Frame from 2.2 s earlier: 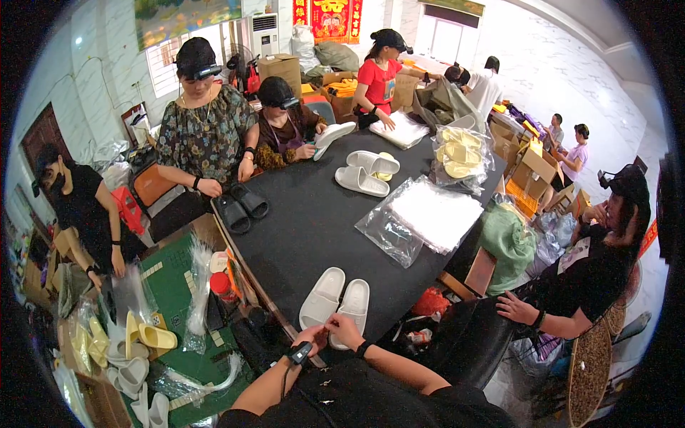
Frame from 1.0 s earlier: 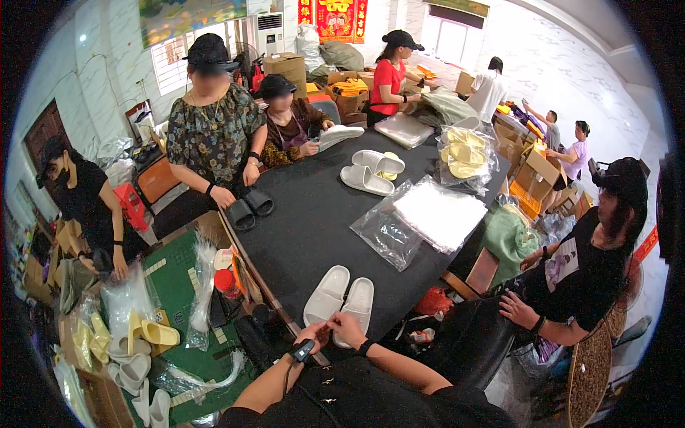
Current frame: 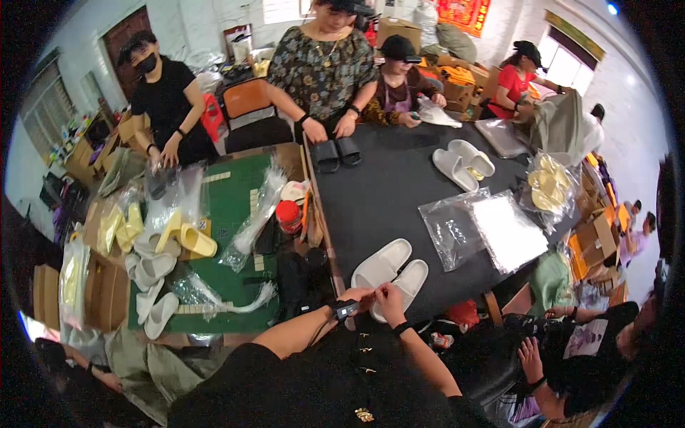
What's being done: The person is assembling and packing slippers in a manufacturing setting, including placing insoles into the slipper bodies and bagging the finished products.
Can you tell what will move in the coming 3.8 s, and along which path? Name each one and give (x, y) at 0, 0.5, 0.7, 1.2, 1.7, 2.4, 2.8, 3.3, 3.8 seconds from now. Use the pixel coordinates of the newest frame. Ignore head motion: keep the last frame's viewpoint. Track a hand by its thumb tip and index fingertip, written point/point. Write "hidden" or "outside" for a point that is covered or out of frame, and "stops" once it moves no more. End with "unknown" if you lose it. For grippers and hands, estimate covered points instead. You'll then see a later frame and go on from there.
left hand: (376, 289)/(375, 299) (374, 290)/(375, 297) (373, 290)/(374, 297) (371, 288)/(372, 298) (373, 298)/(378, 294) (377, 293)/(377, 289) (370, 284)/(369, 280) (367, 284)/(367, 280) (375, 290)/(377, 287)

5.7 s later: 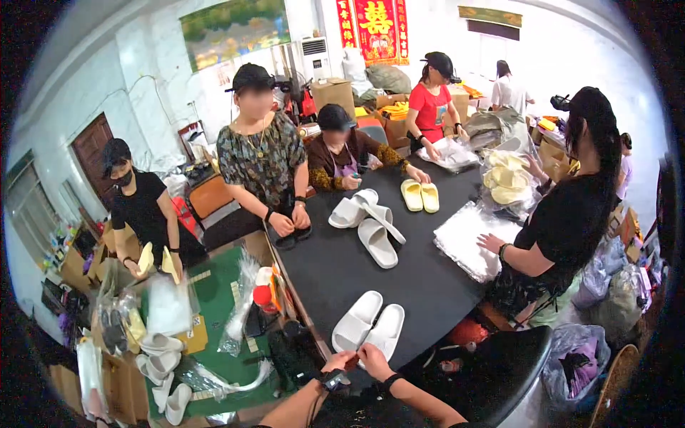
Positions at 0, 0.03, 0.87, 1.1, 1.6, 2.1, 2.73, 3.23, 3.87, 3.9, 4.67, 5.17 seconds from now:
left hand: (356, 349)/(358, 354) (356, 350)/(358, 355) (359, 355)/(361, 357) (359, 350)/(361, 357) (357, 351)/(362, 357) (359, 347)/(360, 344) (327, 334)/(326, 333) (347, 306)/(345, 307) (348, 308)/(345, 310) (348, 308)/(345, 310) (361, 345)/(360, 347) (363, 352)/(363, 354)
right hand: (360, 351)/(362, 350) (360, 350)/(363, 350) (364, 353)/(366, 353) (364, 352)/(366, 351) (364, 349)/(366, 349) (375, 337)/(376, 337) (343, 327)/(345, 325) (347, 328)/(349, 327) (352, 330)/(354, 330) (352, 330)/(355, 331) (361, 346)/(362, 349) (371, 352)/(372, 356)

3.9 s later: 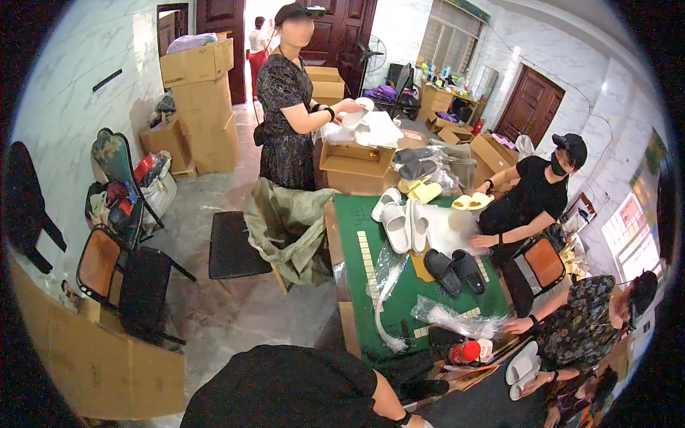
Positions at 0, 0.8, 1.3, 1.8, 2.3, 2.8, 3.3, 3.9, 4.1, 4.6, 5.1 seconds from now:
left hand: (429, 423)/(426, 418) outside outside stops

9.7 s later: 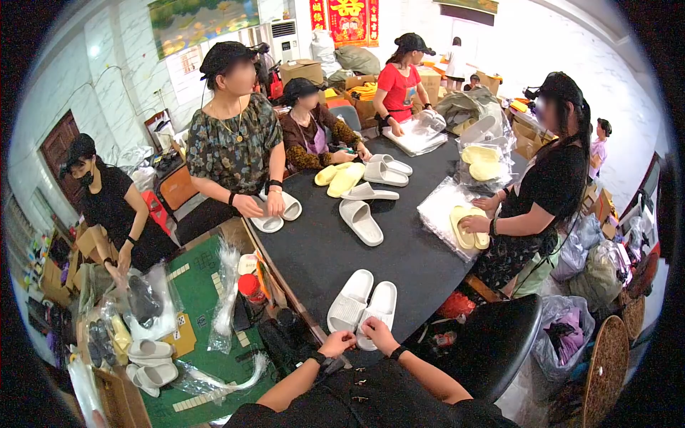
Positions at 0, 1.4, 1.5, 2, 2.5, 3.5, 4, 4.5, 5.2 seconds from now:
white slipper: (350, 301) (361, 314) (363, 325) (263, 397) (174, 394) stops
white slipper: (379, 312) (392, 321) (392, 319) (254, 375) (145, 375) (145, 375) (145, 375) (145, 375) hidden
yellow slipper: (478, 227) (478, 227) (478, 227) (478, 227) (478, 227) (478, 227) (478, 227) (478, 227) (393, 322)
thin plastic tie: hidden hidden hidden hidden (401, 286) hidden hidden hidden (358, 308)
left hand: (356, 339)/(355, 341) (382, 329)/(381, 320) (386, 327)/(383, 317) (260, 384)/(250, 381) (160, 349)/(162, 349) outside (169, 427)/outside (302, 357)/(301, 363) (323, 341)/(322, 336)
right hand: (362, 326)/(364, 328) (435, 321)/(434, 320) (435, 306)/(429, 310) (381, 299)/(379, 304) (395, 301)/(396, 308) (407, 327)/(408, 334) (392, 287)/(388, 292) (349, 269)/(347, 272) (370, 330)/(372, 336)

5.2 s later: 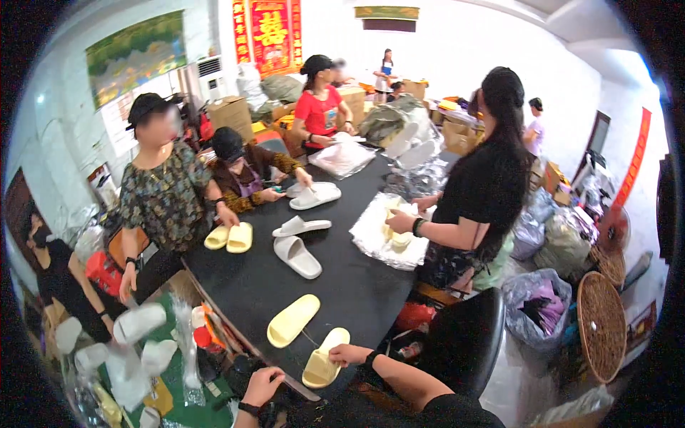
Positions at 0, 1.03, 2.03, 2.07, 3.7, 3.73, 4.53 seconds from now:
yellow slipper: (293, 320) (305, 337) (297, 337) (297, 337) (289, 363) stops
left hand: (284, 378)/(282, 374) (315, 347)/(313, 344) (306, 342)/(305, 341) (308, 343)/(307, 341) (301, 332)/(298, 321) (304, 335)/(302, 327) (277, 352)/(275, 347)
right hand: (330, 358)/(334, 363) (333, 356)/(334, 357) (334, 352)/(335, 353) (336, 350)/(336, 351) (331, 328)/(335, 332) (328, 329)/(332, 333) (322, 304)/(323, 306)

